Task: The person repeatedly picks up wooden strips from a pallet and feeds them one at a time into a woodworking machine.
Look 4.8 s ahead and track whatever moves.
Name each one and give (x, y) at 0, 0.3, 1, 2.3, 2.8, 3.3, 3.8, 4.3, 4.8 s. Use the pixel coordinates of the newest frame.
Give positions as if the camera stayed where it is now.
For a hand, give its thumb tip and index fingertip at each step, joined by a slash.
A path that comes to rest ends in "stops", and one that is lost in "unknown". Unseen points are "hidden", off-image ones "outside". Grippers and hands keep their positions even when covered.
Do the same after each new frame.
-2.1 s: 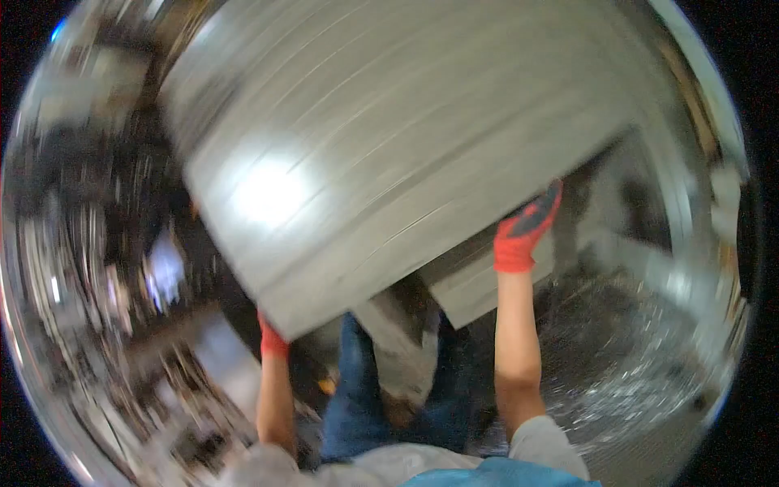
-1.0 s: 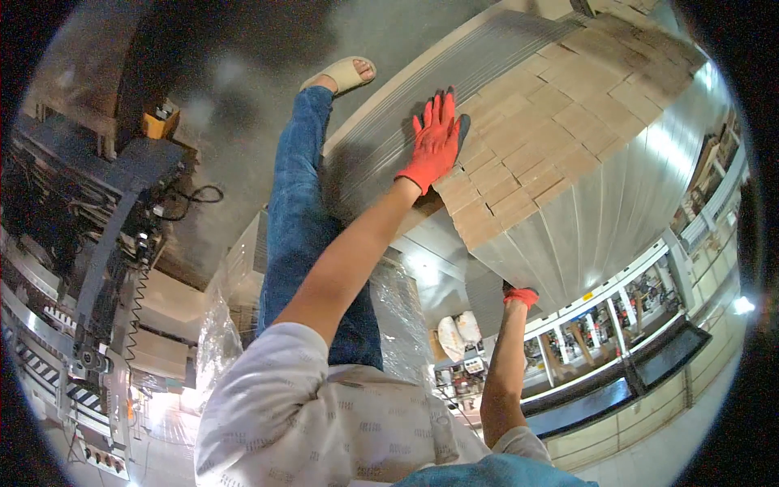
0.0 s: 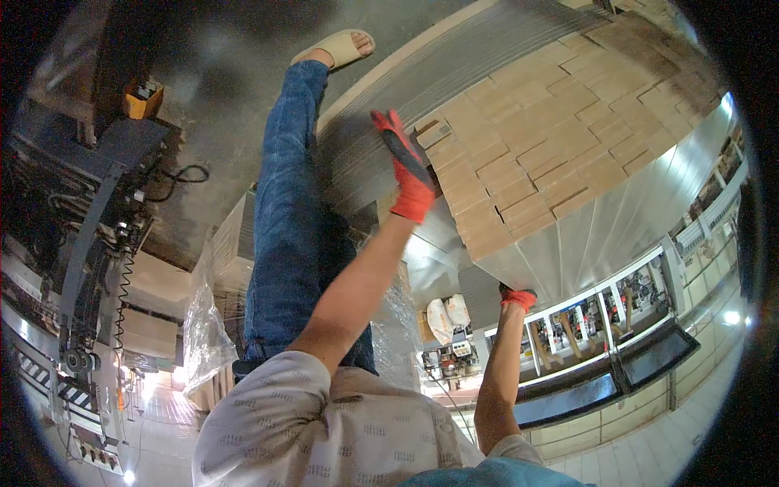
left hand: (382, 127)/(382, 111) (418, 73)/(414, 55) (444, 90)/(432, 59) (446, 90)/(433, 56) (454, 74)/(438, 44) (457, 125)/(439, 91) (504, 137)/(514, 96) (523, 94)/(528, 61) (482, 58)/(477, 42)
right hand: (517, 273)/(518, 264) (520, 270)/(518, 260) (532, 276)/(526, 263) (538, 281)/(527, 270) (535, 284)/(527, 270) (531, 280)/(525, 267) (521, 270)/(517, 256) (496, 258)/(494, 254) (493, 262)/(490, 251)

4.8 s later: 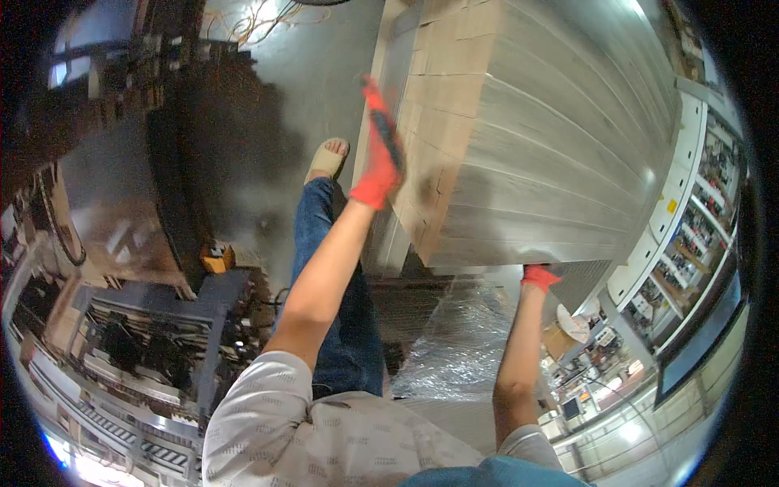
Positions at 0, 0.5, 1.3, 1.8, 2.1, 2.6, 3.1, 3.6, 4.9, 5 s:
long grey wooden strip: hidden hidden hidden outside (342, 480) (214, 420) (237, 418) (232, 416) (238, 423) (238, 423)
left hand: (378, 118)/(377, 104) (256, 182)/(259, 167) (354, 144)/(348, 136) (361, 376)/(354, 369) (340, 478)/(330, 468) (349, 462)/(351, 461) (350, 414)/(351, 414) (341, 422)/(347, 421) (282, 424)/(285, 436) (278, 424)/(281, 437)
right hand: (546, 246)/(541, 238) (488, 228)/(492, 208) (395, 438)/(397, 447) (348, 477)/(347, 484) (237, 473)/(232, 476) (108, 368)/(109, 365) (179, 415)/(163, 406) (179, 408)/(174, 407) (169, 411)/(167, 413) (167, 413)/(165, 414)

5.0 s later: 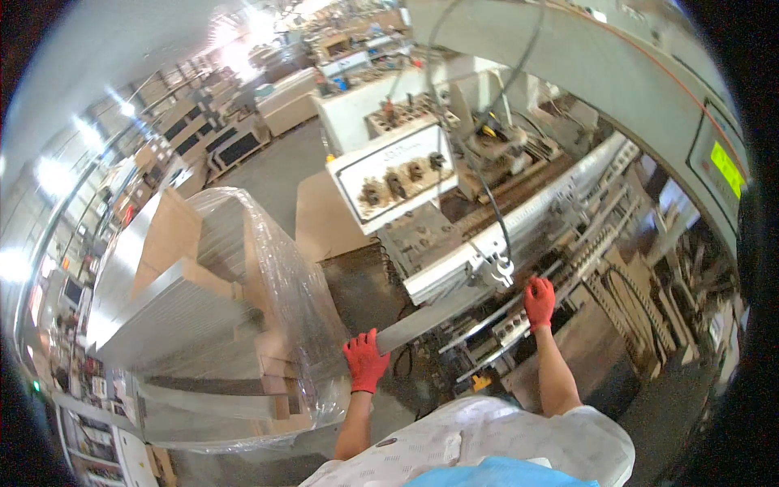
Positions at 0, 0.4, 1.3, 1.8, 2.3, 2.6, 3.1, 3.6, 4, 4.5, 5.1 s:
long grey wooden strip: (432, 315) (439, 312) (423, 309) (457, 345) (415, 481) outside outside outside outside hidden hidden
left hand: (386, 353)/(374, 333) (402, 354)/(382, 336) (386, 334)/(376, 330) (392, 414)/(385, 406) outside (393, 483)/(391, 486) outside outside outside (330, 436)/(293, 441) (340, 396)/(335, 385)
right hand: (529, 289)/(531, 281) (528, 287)/(530, 282) (529, 284)/(528, 279) (553, 282)/(561, 261) (516, 346)/(505, 333) (464, 445)/(460, 440) (477, 442)/(472, 436) (500, 418)/(499, 410) (509, 423)/(509, 416) (506, 418)/(506, 413) (478, 428)/(465, 421)

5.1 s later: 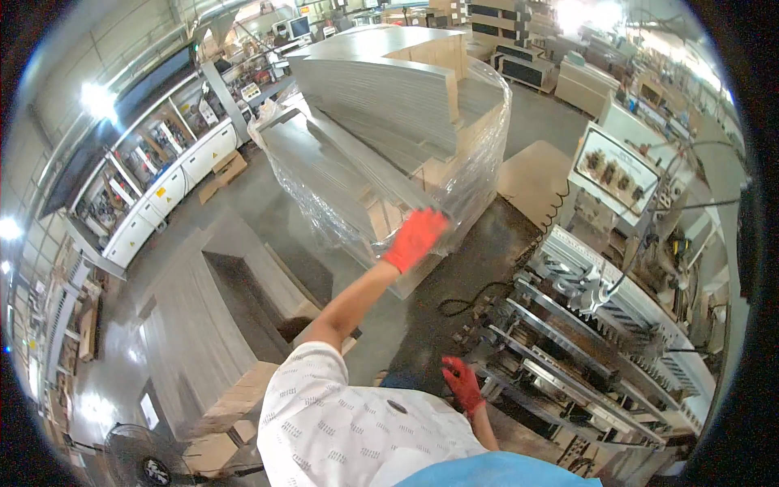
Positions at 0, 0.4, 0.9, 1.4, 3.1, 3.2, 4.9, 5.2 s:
long grey wooden strip: (371, 168) (467, 269) (524, 286) (515, 291) (509, 271) (509, 271) (483, 278) (417, 307)
left hand: (438, 236)/(445, 227) (429, 246)/(444, 226) (485, 267)/(498, 252) (472, 275)/(485, 259) (465, 293)/(464, 273) (465, 289)/(465, 275) (478, 287)/(480, 285) (397, 305)/(403, 308)
right hand: (446, 374)/(448, 359) (573, 362)/(574, 350) (590, 344)/(595, 361) (589, 343)/(596, 353) (586, 354)/(591, 353) (586, 354)/(590, 352) (566, 345)/(586, 324) (531, 370)/(537, 337)

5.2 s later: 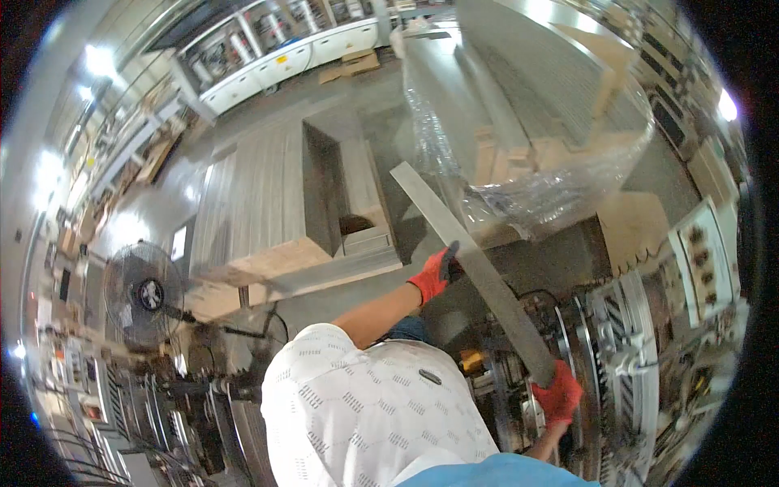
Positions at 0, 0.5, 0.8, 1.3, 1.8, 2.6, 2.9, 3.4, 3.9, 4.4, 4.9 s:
long grey wooden strip: (475, 262) (340, 217) (334, 211) (320, 229) (334, 210) hidden hidden hidden hidden hidden hidden
long grey wooden strip: hidden hidden hidden hidden hidden (510, 165) (550, 306) (579, 333) (588, 306) (596, 304) (595, 295)
left hand: (458, 250)/(462, 257) (366, 237)/(353, 239) (347, 240)/(329, 238) (355, 276)/(357, 271) (363, 280)/(361, 269) (506, 203)/(520, 201) (505, 219)/(517, 224) (512, 198)/(517, 194) (511, 197)/(515, 185) (527, 198)/(526, 184) (525, 195)/(525, 184)
right hand: (533, 386)/(558, 359) (426, 305)/(431, 293) (448, 339)/(455, 331) (444, 343)/(453, 336) (489, 223)/(496, 212) (540, 341)/(552, 343) (537, 467)/(544, 463) (582, 409)/(577, 429) (591, 391)/(590, 403) stops

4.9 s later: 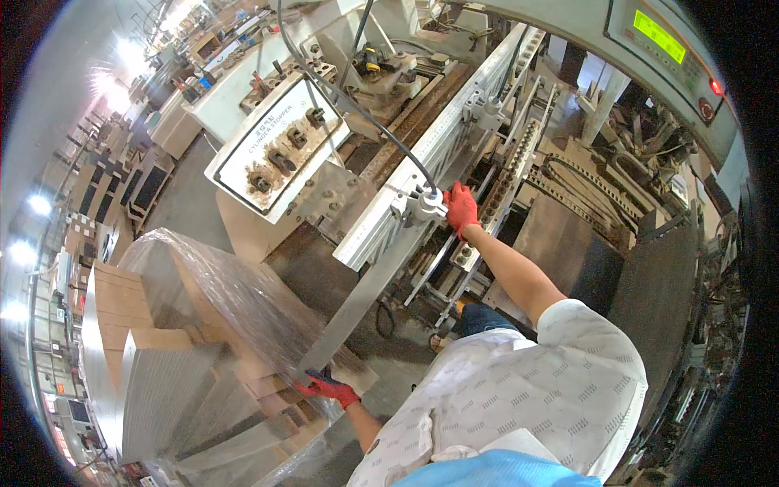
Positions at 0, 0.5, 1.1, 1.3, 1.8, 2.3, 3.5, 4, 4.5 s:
long grey wooden strip: (380, 274) (367, 292) (367, 292) (367, 292) (367, 292) (388, 264) (434, 468) outside outside
left hand: (308, 375)/(295, 376) (335, 346)/(340, 339) (397, 344)/(418, 334) (418, 470)/(450, 407) (444, 435)/(450, 387) (343, 320)/(342, 315) (427, 437)/(431, 444) (437, 470)/(445, 478) (449, 455)/(441, 457)
right hand: (447, 193)/(456, 189) (459, 202)/(458, 192) (466, 203)/(462, 193) (459, 202)/(455, 193) (459, 204)/(456, 196) (457, 209)/(454, 201) (476, 375)/(465, 374) (483, 346)/(465, 348) (513, 330)/(498, 325)

